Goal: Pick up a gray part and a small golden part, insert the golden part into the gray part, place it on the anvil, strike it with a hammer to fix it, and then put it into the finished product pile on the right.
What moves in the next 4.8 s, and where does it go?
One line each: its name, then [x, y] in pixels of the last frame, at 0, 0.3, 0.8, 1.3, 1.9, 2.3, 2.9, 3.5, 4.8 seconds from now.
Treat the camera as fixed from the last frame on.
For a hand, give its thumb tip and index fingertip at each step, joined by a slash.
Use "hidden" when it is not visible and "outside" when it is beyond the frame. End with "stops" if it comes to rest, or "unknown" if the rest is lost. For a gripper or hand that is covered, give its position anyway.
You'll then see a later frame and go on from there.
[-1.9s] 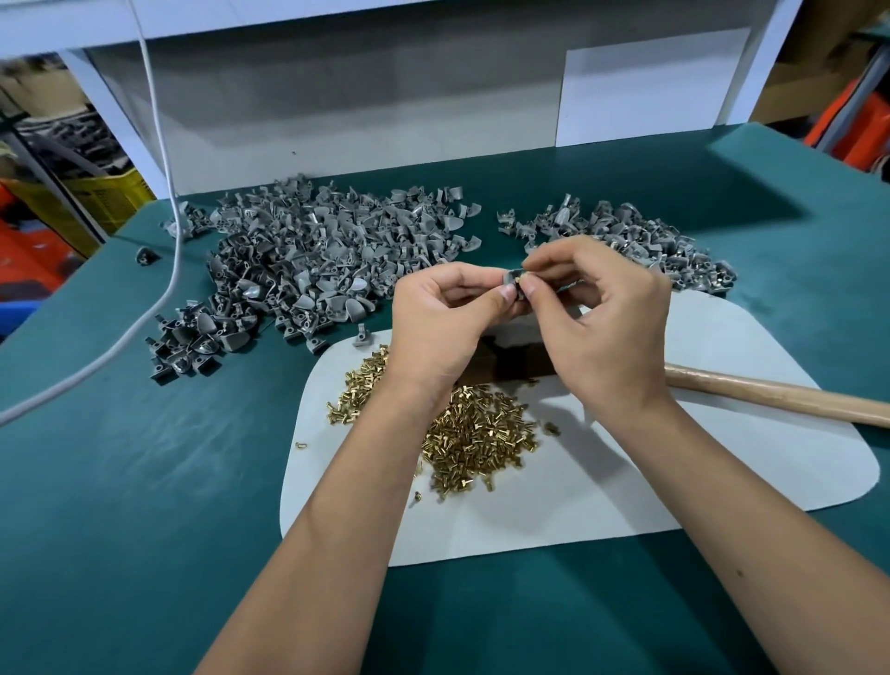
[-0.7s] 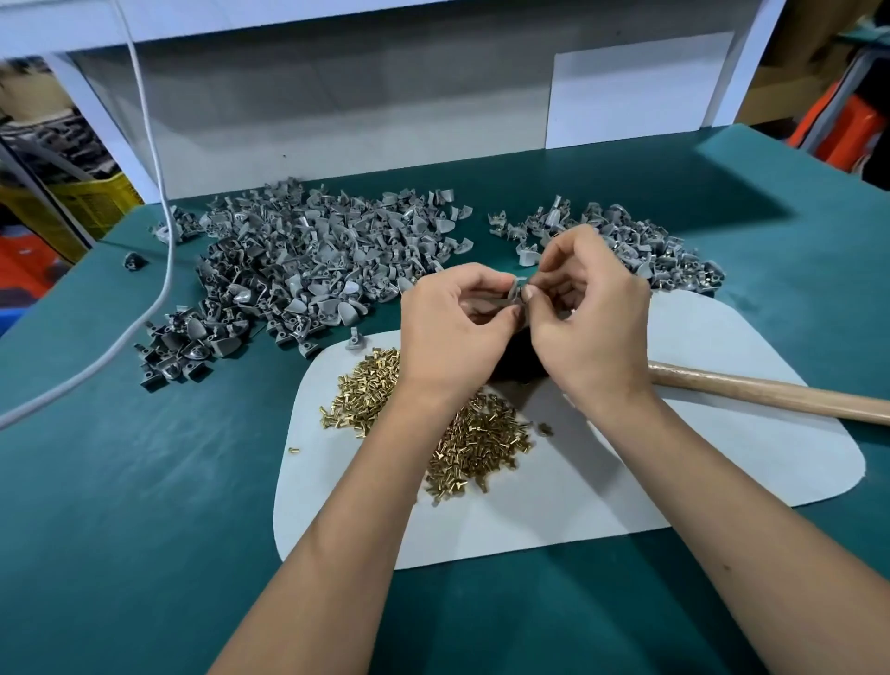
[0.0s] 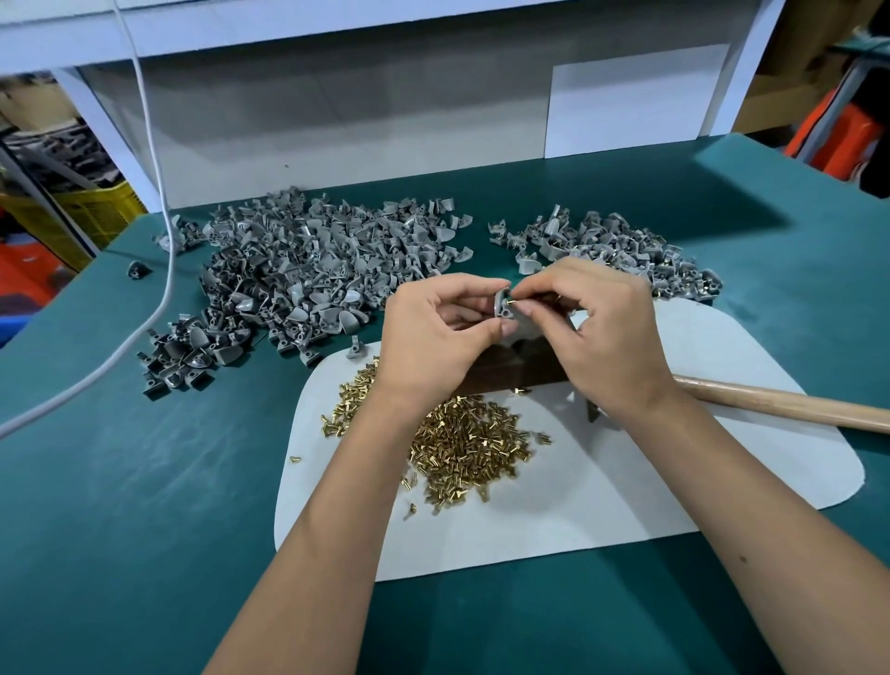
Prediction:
hammer with wooden handle: [712, 391] [712, 391] [712, 391] [712, 391] [712, 391] [728, 389] [682, 318] [668, 316] [676, 343]
small gray part: [502, 303] [509, 287] [505, 293] [505, 298] [511, 329] stops
left hand: [513, 328]/[507, 289] [506, 299]/[510, 281] [508, 321]/[501, 287] [510, 326]/[503, 296] [500, 334]/[503, 320] [498, 333]/[494, 320] [499, 340]/[499, 331] stops
right hand: [518, 297]/[517, 290] [530, 293]/[527, 294] [522, 298]/[522, 299] [523, 302]/[518, 305] [578, 297]/[580, 312] [621, 373]/[638, 370] [560, 246]/[568, 277] [525, 266]/[541, 285] [540, 256]/[546, 281]

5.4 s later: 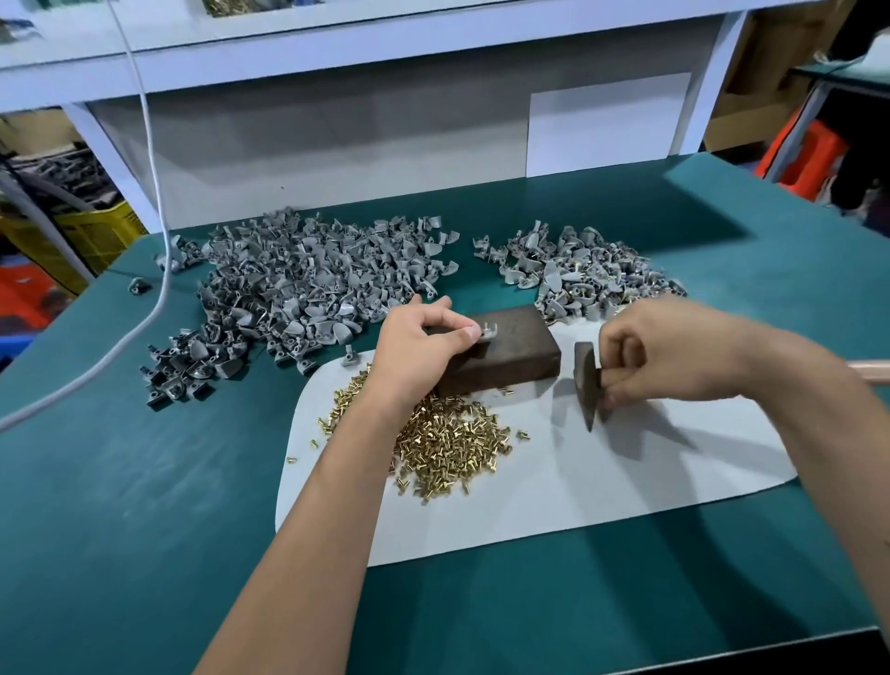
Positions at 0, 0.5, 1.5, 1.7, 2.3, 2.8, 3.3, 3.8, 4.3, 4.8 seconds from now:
hammer with wooden handle: [709, 376] [675, 393] stops
small gray part: [350, 356] [350, 356] [338, 336] [316, 332] [280, 313] [410, 294] [469, 302] [483, 312] [478, 318] [485, 309]
left hand: [479, 335]/[488, 329] [478, 331]/[485, 325] [335, 358]/[338, 351] [322, 330]/[313, 324] [290, 315]/[274, 312] [405, 302]/[396, 293] [468, 323]/[464, 296] [472, 327]/[471, 307] [470, 327]/[464, 312] [474, 313]/[474, 297]
right hand: [603, 405]/[622, 382] [548, 339]/[539, 334] [395, 407]/[393, 390] [318, 446]/[319, 438] [346, 420]/[334, 422] [448, 328]/[428, 304] [505, 293]/[503, 286] [498, 304]/[492, 283] [492, 313]/[489, 295] [496, 307]/[497, 289]

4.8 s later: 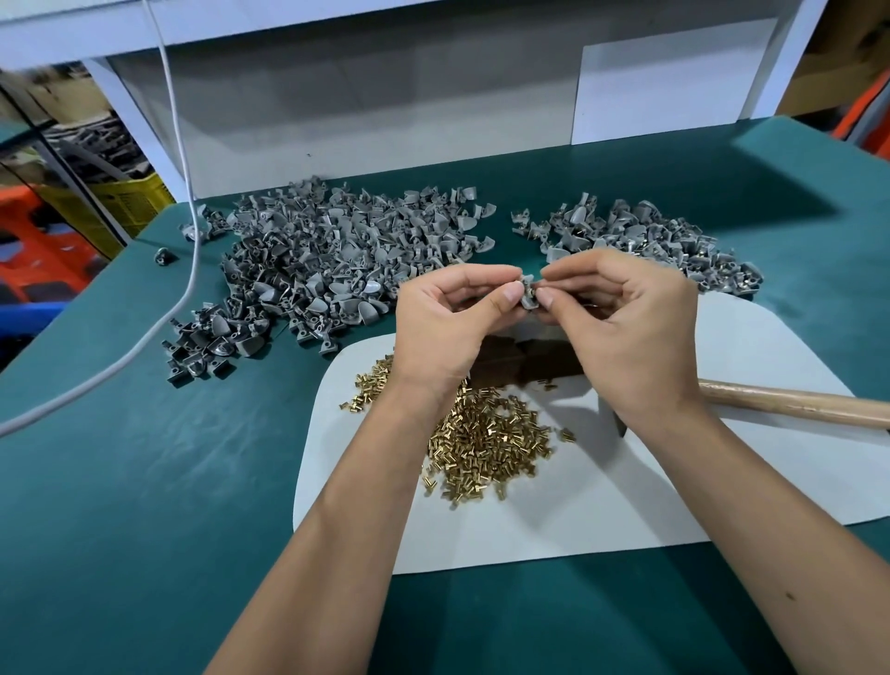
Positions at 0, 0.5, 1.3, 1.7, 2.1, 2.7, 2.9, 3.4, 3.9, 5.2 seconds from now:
hammer with wooden handle: [747, 397] [747, 397] [747, 397] [747, 397] [747, 397] [747, 397] [747, 397] [747, 397] [769, 398] [727, 318]
small gray part: [530, 292] [529, 291] [538, 295] [529, 281] [540, 276] [537, 293] [539, 294] [529, 285] [535, 319] [538, 322]
small golden rivet: hidden hidden [545, 296] [536, 294] hidden hidden hidden hidden [532, 314] hidden
left hand: [516, 296]/[516, 277] [521, 303]/[521, 281] [541, 318]/[535, 284] [530, 303]/[523, 268] [541, 300]/[534, 270] [544, 317]/[539, 294] [547, 323]/[543, 292] [534, 310]/[521, 273] [517, 310]/[531, 302] [520, 325]/[526, 323]
right hand: [542, 290]/[544, 270] [544, 291]/[544, 272] [553, 300]/[567, 301] [548, 288]/[545, 276] [564, 274]/[558, 276] [556, 293]/[555, 300] [557, 295]/[554, 296] [576, 288]/[553, 285] [654, 403]/[675, 385] [569, 269]/[610, 298]

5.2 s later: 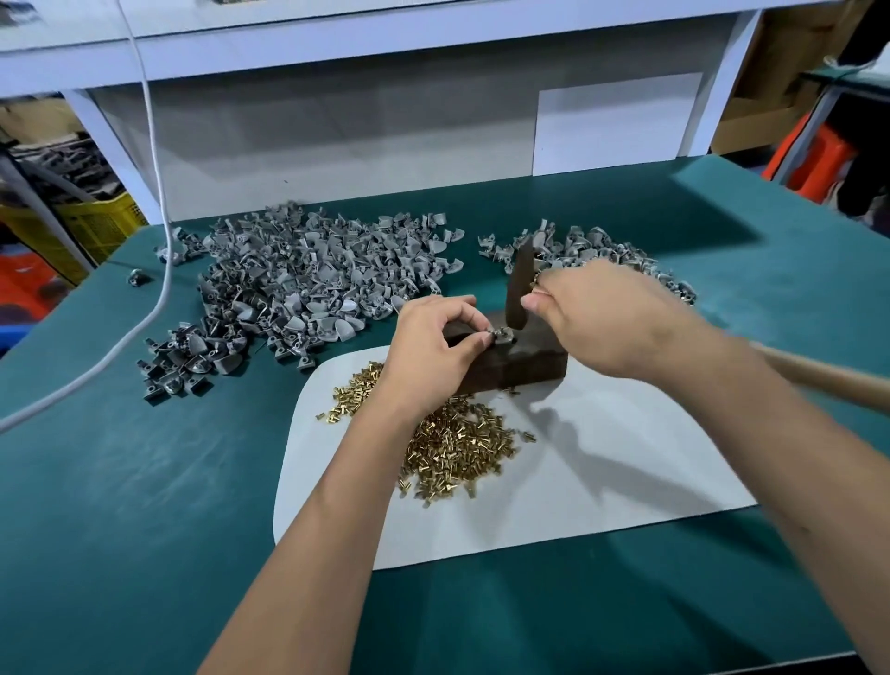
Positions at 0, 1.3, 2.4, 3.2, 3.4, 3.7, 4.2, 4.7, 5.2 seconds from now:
hammer with wooden handle: [661, 328] [656, 342] [688, 388] stops
left hand: [486, 339]/[491, 336] [483, 336]/[489, 335] [493, 338]/[499, 343] [303, 362]/[284, 351] [308, 359]/[297, 348] [315, 348]/[314, 344] [261, 341]/[268, 314] [221, 337]/[207, 325] [197, 351]/[179, 342]
right hand: [526, 287]/[562, 313] [519, 296]/[542, 318] [570, 354]/[587, 346] [493, 318]/[488, 299] [411, 376]/[404, 364] [322, 418]/[319, 419] [293, 403]/[304, 369] [296, 389]/[305, 380] [289, 378]/[265, 379]

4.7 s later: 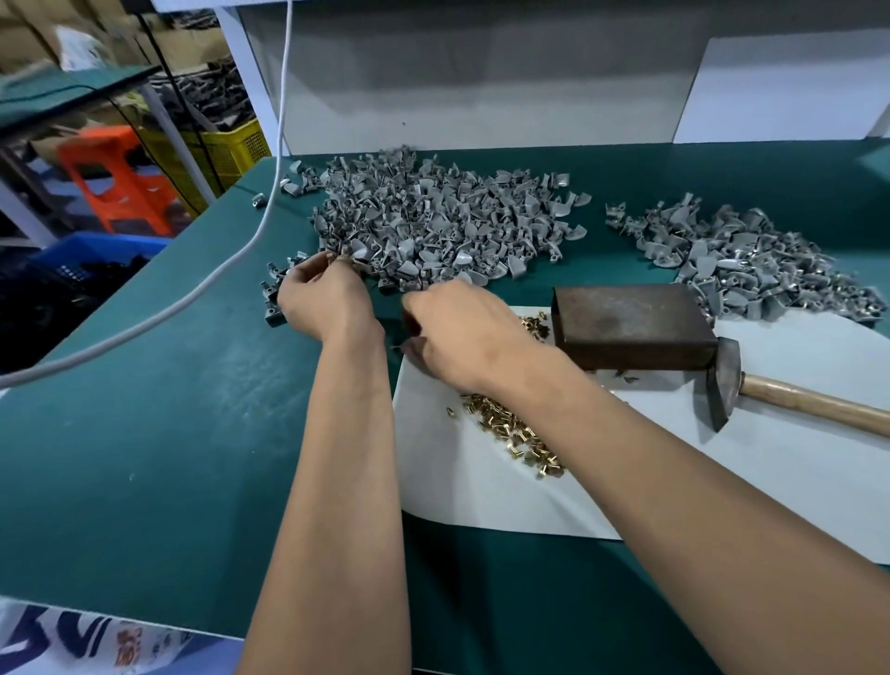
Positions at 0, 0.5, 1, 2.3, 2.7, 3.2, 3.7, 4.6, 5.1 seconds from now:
small gray part: hidden hidden [246, 289] hidden hidden [623, 263] [635, 285] [638, 295] [636, 287]
left hand: [342, 271]/[333, 257] [321, 281]/[308, 269] [261, 301]/[244, 298] [297, 275]/[284, 275] [374, 227]/[362, 233] [626, 291]/[620, 255] [641, 311]/[631, 273] [635, 326]/[637, 286] [635, 317]/[634, 277]
right hand: [411, 335]/[421, 327] [404, 322]/[380, 319] [354, 365]/[359, 341] [390, 346]/[395, 342] [442, 301]/[431, 298] [665, 271]/[656, 246] [651, 292]/[686, 258] [648, 303]/[684, 274] [654, 296]/[666, 275]

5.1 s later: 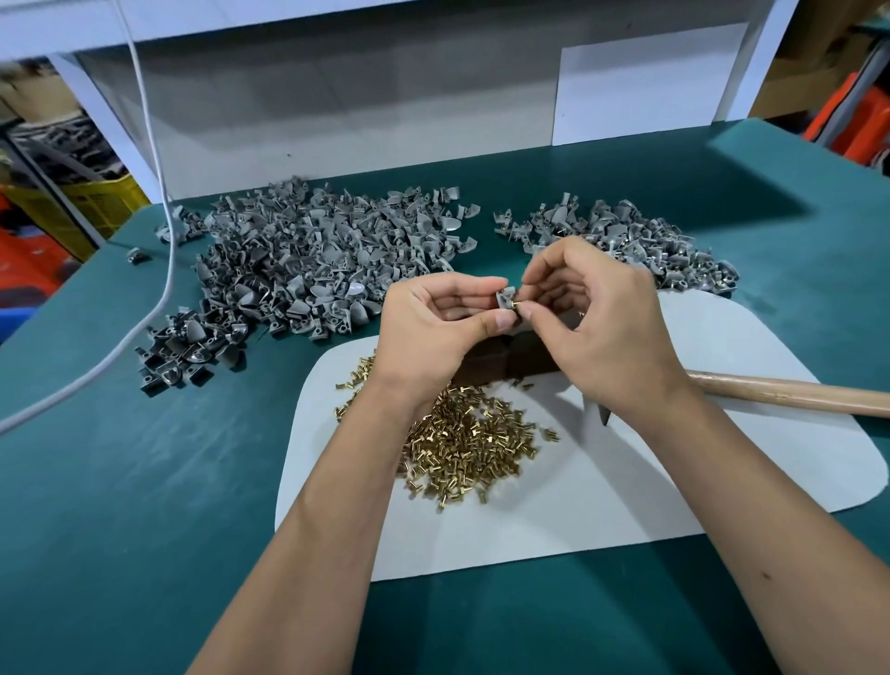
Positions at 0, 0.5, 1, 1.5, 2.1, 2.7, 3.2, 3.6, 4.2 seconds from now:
hammer with wooden handle: [729, 387] [729, 387] [729, 387] [729, 387] [729, 387] [758, 328] [693, 312] [693, 299] [691, 298]
small gray part: [506, 298] [510, 294] [515, 290] [518, 297] [499, 295] [505, 308] [515, 318] stops
left hand: [512, 326]/[503, 287] [499, 299]/[508, 288] [518, 314]/[511, 294] [520, 318]/[515, 303] [511, 310]/[492, 269] [505, 319]/[500, 301] [504, 322]/[506, 316] stops
right hand: [524, 304]/[528, 283] [530, 294]/[525, 290] [535, 290]/[530, 291] [536, 298]/[524, 298] [590, 302]/[598, 310] [642, 300]/[652, 302] [561, 240]/[578, 275] [554, 230]/[574, 264] [543, 235]/[567, 267]

